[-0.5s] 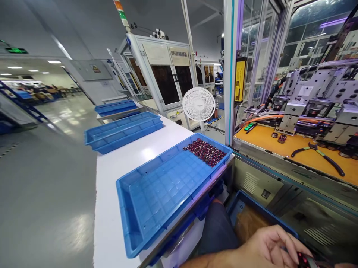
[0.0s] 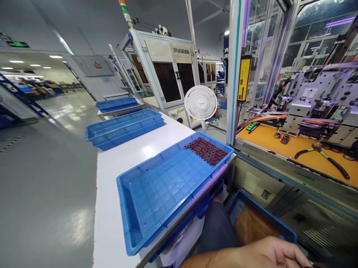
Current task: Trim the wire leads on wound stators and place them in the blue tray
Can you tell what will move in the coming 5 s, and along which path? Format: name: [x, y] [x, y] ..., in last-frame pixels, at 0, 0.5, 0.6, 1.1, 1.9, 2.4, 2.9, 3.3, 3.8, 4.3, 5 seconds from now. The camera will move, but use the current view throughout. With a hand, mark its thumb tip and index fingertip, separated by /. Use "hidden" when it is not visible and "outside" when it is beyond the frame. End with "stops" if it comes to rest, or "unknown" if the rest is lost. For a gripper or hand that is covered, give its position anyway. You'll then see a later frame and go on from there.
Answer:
red-wound metal stator: [308, 266] [309, 267] [314, 266] [316, 253] outside outside [307, 250] [307, 247] [314, 243] [318, 250] [309, 250]

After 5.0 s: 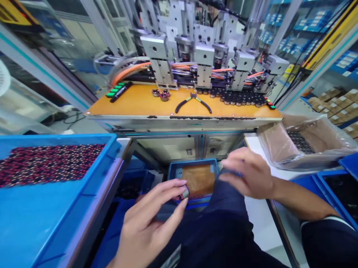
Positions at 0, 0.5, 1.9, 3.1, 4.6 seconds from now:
red-wound metal stator: [184, 193] [173, 198] [165, 196] [163, 198] [165, 201]
green and black wire cutters: [194, 100] [194, 100] [198, 212] [206, 206] [199, 209]
left hand: [182, 202]/[185, 194] [172, 213]/[177, 207] [161, 206]/[161, 199] [163, 211]/[141, 223] [165, 214]/[139, 205]
right hand: [217, 178]/[213, 178] [176, 171]/[190, 180] [209, 243]/[182, 210] [218, 228]/[190, 204] [212, 234]/[186, 220]

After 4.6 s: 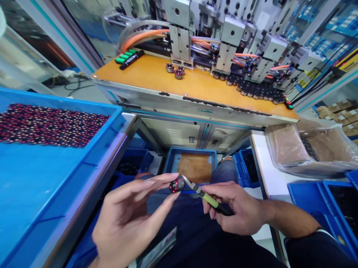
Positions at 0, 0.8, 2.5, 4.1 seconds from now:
red-wound metal stator: [177, 185] [105, 210] hidden hidden
green and black wire cutters: [208, 198] [213, 97] [210, 82] [214, 80]
red-wound metal stator: [179, 74] [179, 74] [179, 74] [173, 164]
left hand: [174, 197]/[153, 184] [93, 213]/[100, 199] [160, 80]/[150, 63] [176, 172]/[156, 148]
right hand: [219, 224]/[195, 207] [217, 113]/[211, 93] [206, 90]/[209, 86] unknown

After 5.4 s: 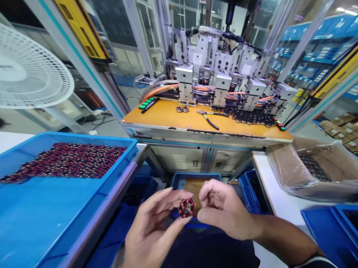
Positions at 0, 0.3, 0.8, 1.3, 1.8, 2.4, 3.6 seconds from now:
red-wound metal stator: [186, 208] [185, 212] [189, 216] [191, 214] [189, 218] [190, 224] [188, 235]
left hand: [187, 216]/[169, 192] [186, 217]/[180, 202] [191, 220]/[189, 207] [193, 218]/[192, 205] [192, 223]/[190, 207] [192, 232]/[190, 218] [181, 259]/[193, 225]
right hand: [191, 219]/[200, 208] [199, 211]/[202, 215] [195, 212]/[207, 212] [206, 214]/[209, 207] [188, 203]/[198, 206] [197, 217]/[195, 225] [197, 245]/[195, 231]

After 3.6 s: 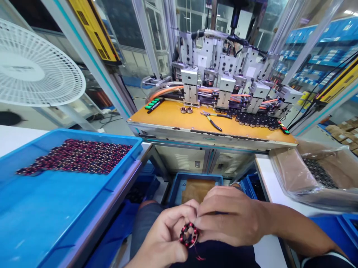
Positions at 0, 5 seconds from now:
red-wound metal stator: [189, 234] [158, 211]
left hand: [181, 258]/[194, 225] [157, 243]/[149, 224]
right hand: [198, 245]/[195, 231] [163, 218]/[173, 227]

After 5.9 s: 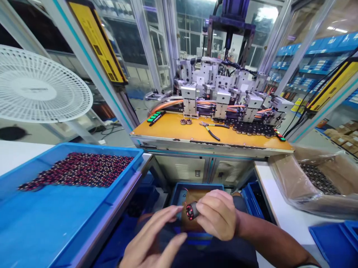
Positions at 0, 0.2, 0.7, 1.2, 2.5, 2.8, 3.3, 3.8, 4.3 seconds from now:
green and black wire cutters: [210, 129] [210, 129] [210, 129] [210, 129] [211, 130] [218, 144] [203, 237] [198, 232] [201, 224]
red-wound metal stator: [192, 211] [192, 215] [187, 213] [190, 214] [165, 214] [165, 213] [174, 210] [171, 209] [171, 213]
left hand: [182, 224]/[177, 204] [190, 227]/[191, 209] [185, 222]/[187, 210] [188, 223]/[192, 214] [161, 223]/[165, 220] [162, 223]/[167, 217] [169, 222]/[174, 215] [167, 222]/[172, 214] [167, 226]/[172, 222]
right hand: [199, 214]/[194, 209] [203, 219]/[194, 217] [197, 210]/[201, 219] [219, 197]/[218, 200] [207, 137]/[212, 130] [223, 154]/[218, 141] outside/[189, 234] outside/[184, 232] [205, 252]/[189, 224]

